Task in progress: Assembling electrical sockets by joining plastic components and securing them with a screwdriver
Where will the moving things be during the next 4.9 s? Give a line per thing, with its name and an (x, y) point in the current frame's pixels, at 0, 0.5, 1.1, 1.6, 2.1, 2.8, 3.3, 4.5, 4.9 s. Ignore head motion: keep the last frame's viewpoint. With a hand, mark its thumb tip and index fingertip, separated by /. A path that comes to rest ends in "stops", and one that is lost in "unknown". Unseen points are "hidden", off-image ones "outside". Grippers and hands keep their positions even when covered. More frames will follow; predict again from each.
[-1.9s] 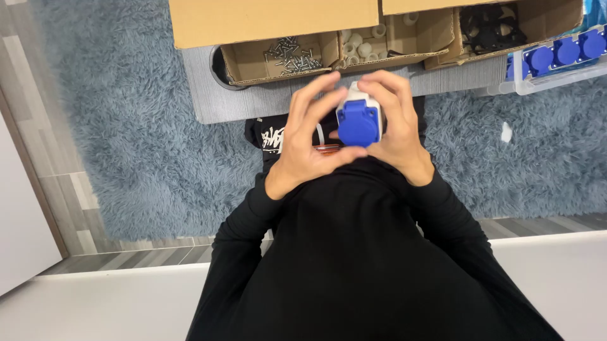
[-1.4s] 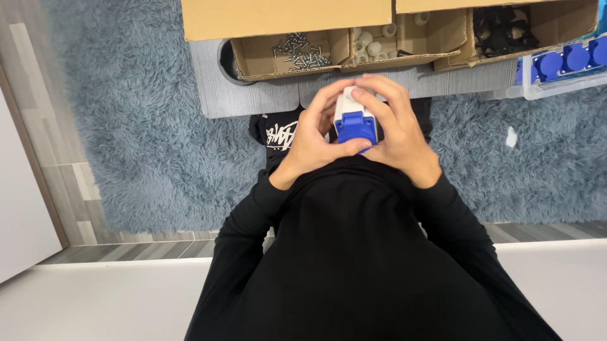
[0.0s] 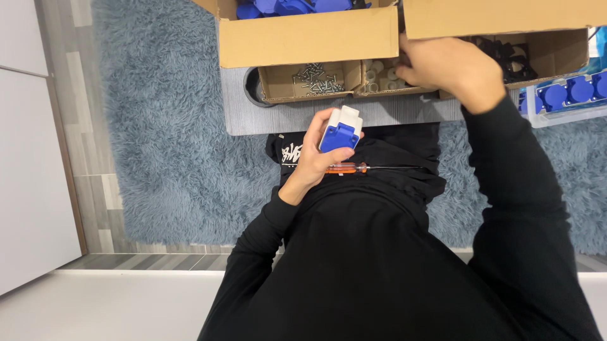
blue and white electrical socket: (340, 131) (342, 129) (346, 130) (348, 132) (354, 135) (354, 138) (353, 128) (349, 115) (349, 116)
small white plastic grommet: hidden (419, 102) (373, 122) (373, 127) (375, 124) hidden hidden hidden hidden
orange-handled screwdriver: (365, 168) (365, 168) (365, 168) (365, 168) (365, 168) (365, 168) (344, 168) (387, 93) (310, 86)
left hand: (352, 151)/(341, 115) (356, 154)/(339, 102) (356, 158)/(338, 107) (361, 162)/(342, 106) (368, 168)/(345, 110) (366, 162)/(343, 104) (361, 144)/(346, 107) (360, 136)/(334, 100) (359, 135)/(332, 101)
right hand: (402, 71)/(405, 45) (409, 110)/(420, 90) (373, 127)/(374, 116) (373, 126)/(373, 123) (375, 125)/(375, 119) (379, 131)/(369, 148) (344, 174)/(346, 159) (427, 97)/(464, 94) (361, 92)/(378, 83)

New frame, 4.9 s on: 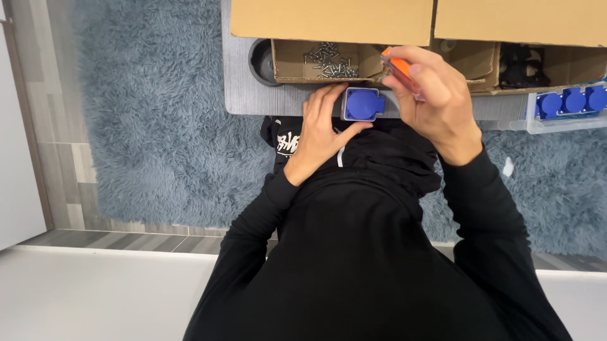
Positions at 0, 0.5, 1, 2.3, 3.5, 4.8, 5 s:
orange-handled screwdriver: (394, 64) (456, 89) (484, 118) (499, 124) (511, 100) (493, 90) (493, 90)
small metal screw: hidden (350, 53) (342, 90) (347, 108) (402, 114) (396, 110) (395, 110)
left hand: (369, 125)/(345, 85) (349, 123)/(332, 97) (344, 96)/(342, 80) (350, 108)/(351, 102) (358, 121)/(369, 97) (378, 127)/(371, 100) (378, 126)/(371, 99)
right hand: (387, 79)/(411, 70) (481, 93)/(535, 95) (528, 132)/(589, 112) (549, 142)/outside (485, 100)/(589, 62) (432, 80)/(516, 33) (417, 98)/(508, 36)

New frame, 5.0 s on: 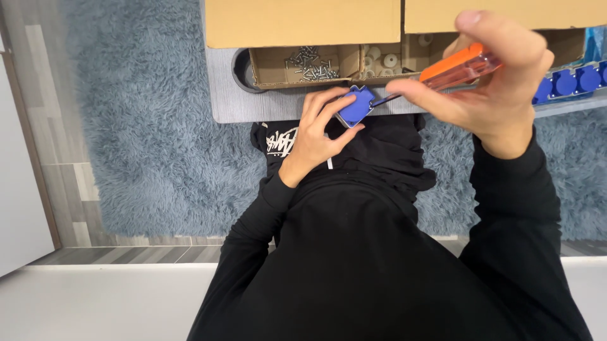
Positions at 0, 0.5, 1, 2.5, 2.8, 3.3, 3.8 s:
right hand: (392, 92)/(468, 24) (432, 98)/(449, 23) (393, 99)/(463, 23) (420, 97)/(441, 27) (389, 90)/(445, 29) (439, 94)/(443, 42) (396, 101)/(451, 42)

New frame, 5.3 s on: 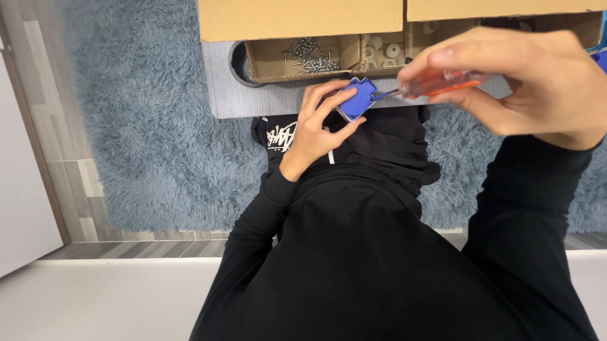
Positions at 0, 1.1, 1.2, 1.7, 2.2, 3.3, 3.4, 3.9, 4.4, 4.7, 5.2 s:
orange-handled screwdriver: (422, 85) (415, 83) (414, 82) (423, 71) (436, 93) (380, 48) (382, 47) (396, 47) (458, 62) stops
left hand: (364, 117)/(353, 91) (363, 117)/(352, 91) (363, 116)/(353, 90) (364, 113)/(352, 90) (366, 115)/(354, 91) (351, 118)/(351, 100) (353, 118)/(350, 100) (367, 111)/(348, 103) (325, 94)/(306, 81) (321, 62)/(307, 48) (312, 52)/(314, 46)
right hand: (439, 92)/(432, 56) (396, 105)/(427, 51) (397, 108)/(431, 48) (395, 68)/(461, 21) (419, 87)/(502, 46) (385, 52)/(419, 32) (387, 52)/(422, 32) (408, 50)/(445, 31) (507, 65)/(561, 45) (518, 68)/(573, 46) (518, 67)/(572, 45)

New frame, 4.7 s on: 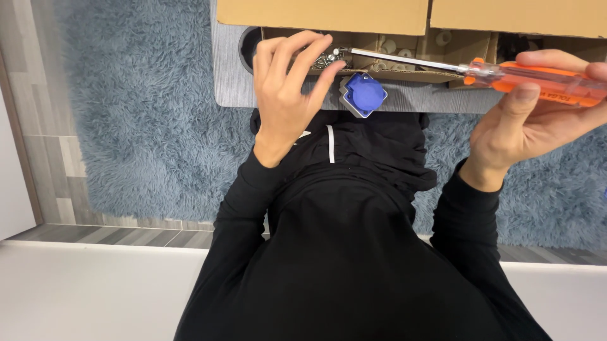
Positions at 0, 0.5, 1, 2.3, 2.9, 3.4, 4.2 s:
orange-handled screwdriver: (482, 74) (482, 73) (482, 75) (472, 70) (466, 69) (464, 69) (459, 67)
small metal screw: (337, 52) (342, 48) (342, 51) (391, 93) stops
left hand: (340, 56)/(328, 39) (332, 45)/(335, 39) (333, 48)/(337, 41) (378, 115)/(372, 91) (377, 110)/(373, 91) stops
right hand: (536, 83)/(593, 67) (536, 82)/(593, 65) (535, 87)/(593, 68) (481, 73)/(578, 15) (433, 52)/outside (472, 78)/(522, 6) (461, 84)/(522, 9)

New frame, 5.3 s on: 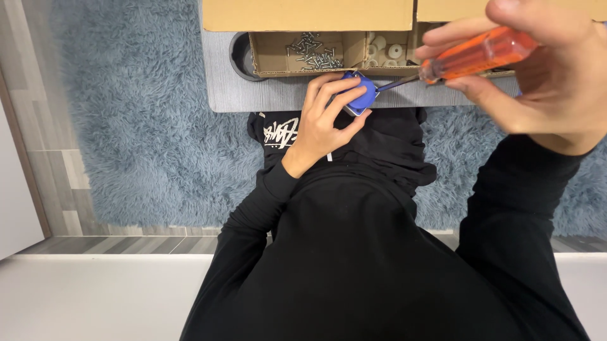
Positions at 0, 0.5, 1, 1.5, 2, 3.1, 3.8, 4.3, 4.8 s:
orange-handled screwdriver: (443, 66) (444, 67) (438, 76) (441, 74) (435, 68) (434, 68) (433, 81) (434, 67) (433, 66)
right hand: (454, 84)/(492, 6) (409, 74)/(495, 6) (453, 89)/(471, 33) (402, 86)/(493, 22) (434, 81)/(485, 18) (416, 77)/(475, 15) (447, 87)/(461, 47) (405, 71)/(464, 23) (430, 82)/(475, 23)

